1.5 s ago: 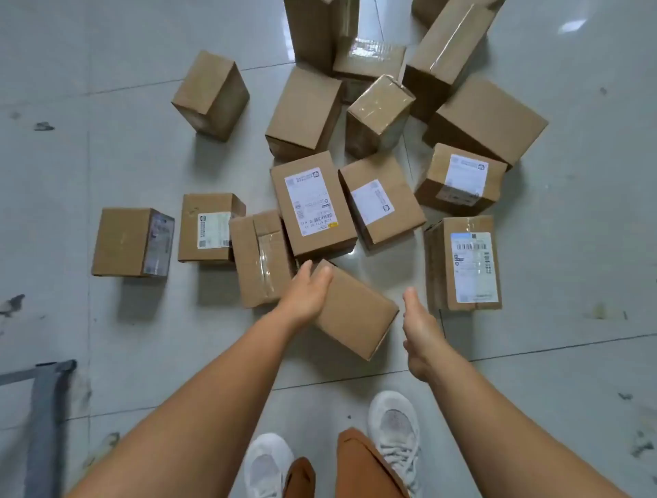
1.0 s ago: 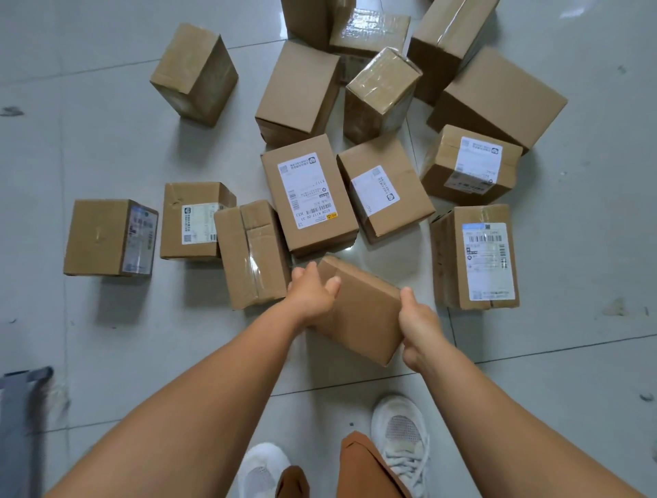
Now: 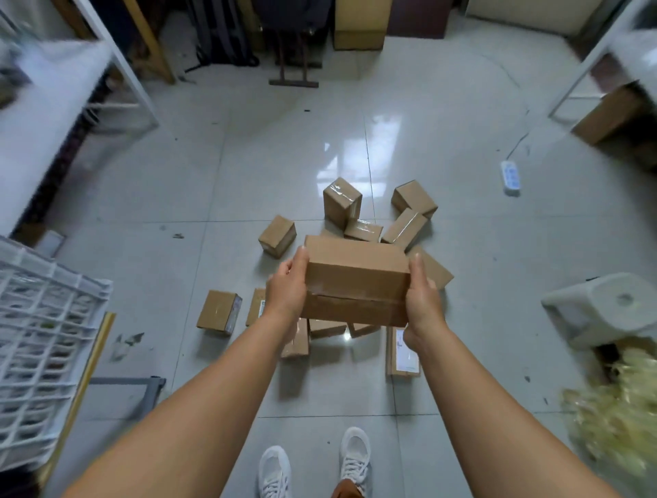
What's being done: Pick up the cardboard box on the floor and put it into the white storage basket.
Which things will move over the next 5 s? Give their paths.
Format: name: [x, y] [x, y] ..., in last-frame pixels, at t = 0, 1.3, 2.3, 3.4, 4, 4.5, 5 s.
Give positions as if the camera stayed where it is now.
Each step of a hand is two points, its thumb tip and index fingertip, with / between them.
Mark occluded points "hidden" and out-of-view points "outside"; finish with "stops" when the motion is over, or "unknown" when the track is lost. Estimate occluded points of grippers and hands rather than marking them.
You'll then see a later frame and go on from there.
cardboard box with blue-marked white label: [356, 280] [115, 200] outside outside outside outside outside
left hand: [301, 247]/[309, 262] outside unknown
right hand: [412, 253]/[397, 272] [197, 126]/[197, 152] outside outside outside outside outside

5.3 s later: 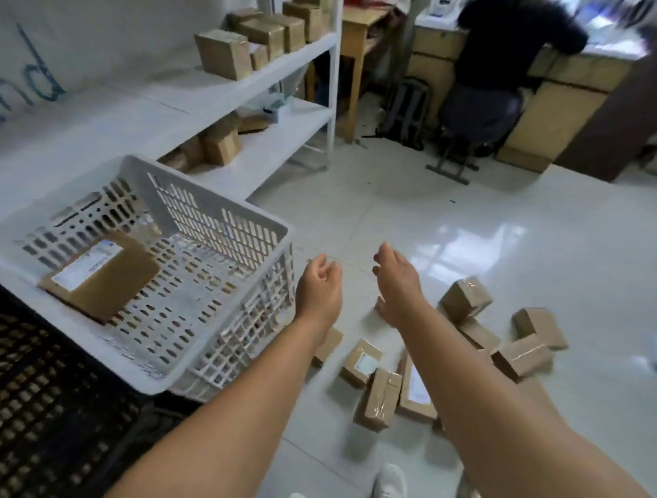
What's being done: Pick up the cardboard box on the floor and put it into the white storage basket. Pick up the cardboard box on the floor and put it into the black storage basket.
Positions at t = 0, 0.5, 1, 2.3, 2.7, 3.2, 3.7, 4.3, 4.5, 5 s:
cardboard box marked 2615: [417, 388] [417, 388] [417, 388] [422, 388] [465, 352] [494, 311] [468, 249] [317, 197] [208, 218] outside
left hand: [334, 262]/[323, 252] [465, 314]/[448, 307] [466, 334]/[453, 325] [437, 348]/[430, 351] [458, 306]/[454, 315] [477, 256]/[472, 274] [451, 225]/[441, 231] [253, 183]/[253, 193] [44, 236]/[63, 243] outside
right hand: [385, 246]/[373, 253] [524, 322]/[505, 326] [507, 375]/[495, 377] [455, 399]/[444, 399] [515, 359]/[504, 365] [568, 301]/[550, 309] [546, 241]/[539, 249] [411, 166]/[403, 179] [287, 178]/[285, 194] outside

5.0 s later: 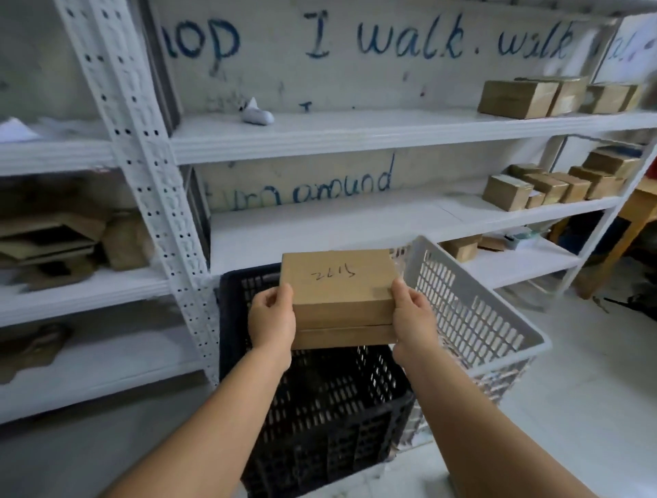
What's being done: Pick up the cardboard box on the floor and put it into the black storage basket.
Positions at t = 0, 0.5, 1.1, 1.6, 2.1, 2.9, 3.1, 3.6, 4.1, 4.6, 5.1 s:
cardboard box marked 2615: [341, 297] [299, 313] [287, 331] [275, 335] [276, 327] [280, 335] stops
left hand: [283, 283]/[287, 288] [261, 302]/[253, 307] [265, 335]/[250, 345] [271, 339]/[265, 347] [275, 330]/[271, 335] [348, 323]/[359, 329] [414, 344]/[428, 356] [605, 469]/[622, 488] outside outside outside
right hand: [398, 278]/[392, 289] [330, 294]/[334, 303] [311, 322]/[314, 325] [305, 330]/[305, 331] [308, 319]/[314, 321] [397, 327]/[382, 338] [468, 356]/[449, 360] outside outside outside outside

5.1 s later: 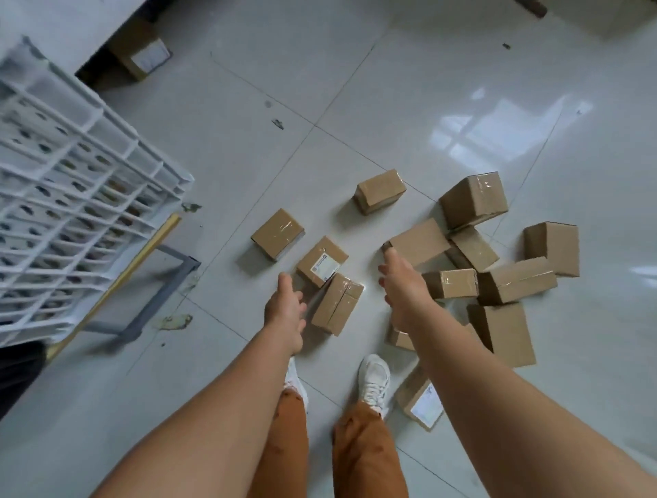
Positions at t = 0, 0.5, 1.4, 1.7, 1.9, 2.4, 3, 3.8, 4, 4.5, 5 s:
cardboard box marked 2614: [338, 304] [338, 304] [334, 310] [327, 298] [323, 274] [260, 188] hidden outside outside outside outside
left hand: [288, 276]/[297, 287] [293, 301]/[296, 309] [295, 313]/[304, 321] [282, 308]/[284, 309] [274, 298]/[270, 288] [119, 248]/[103, 219] unknown
right hand: [390, 250]/[381, 257] [354, 261]/[353, 263] [340, 276]/[345, 275] [351, 265]/[350, 268] [356, 251]/[357, 244] [350, 128]/[353, 107] unknown

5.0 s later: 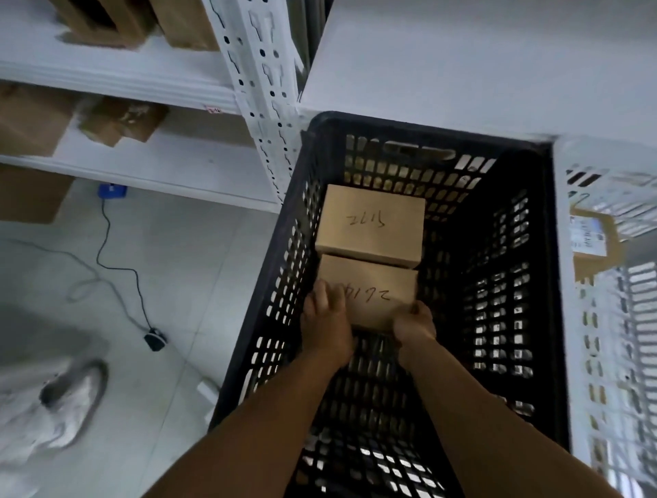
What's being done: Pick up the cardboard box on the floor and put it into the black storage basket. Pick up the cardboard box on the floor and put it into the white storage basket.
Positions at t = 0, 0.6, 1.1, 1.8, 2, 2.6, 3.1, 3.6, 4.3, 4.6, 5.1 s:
cardboard box marked 2614: [366, 293] [355, 289] [344, 286] stops
left hand: [342, 329]/[337, 279] [345, 311]/[337, 266] [409, 345]/[396, 300] outside outside outside outside outside outside outside outside
right hand: [406, 306]/[415, 301] [399, 297]/[410, 293] [457, 349]/[473, 333] outside outside outside outside outside outside outside outside

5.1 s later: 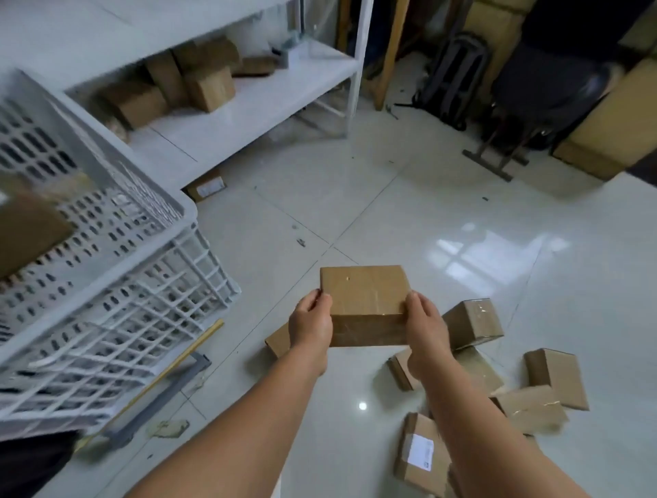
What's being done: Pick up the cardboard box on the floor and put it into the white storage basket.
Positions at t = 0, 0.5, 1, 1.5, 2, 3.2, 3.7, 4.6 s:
small cardboard box with greenish label: [365, 305] [291, 193] [42, 142] [9, 211] [61, 249] [6, 256] [11, 265] [11, 265]
left hand: [326, 295]/[328, 290] [202, 197]/[199, 166] outside outside outside outside outside [263, 296]/[268, 302]
right hand: [414, 292]/[406, 289] [352, 182]/[344, 161] [14, 42]/[48, 93] outside [34, 207]/[32, 201] outside/[22, 198] outside/[30, 165] [329, 268]/[323, 265]

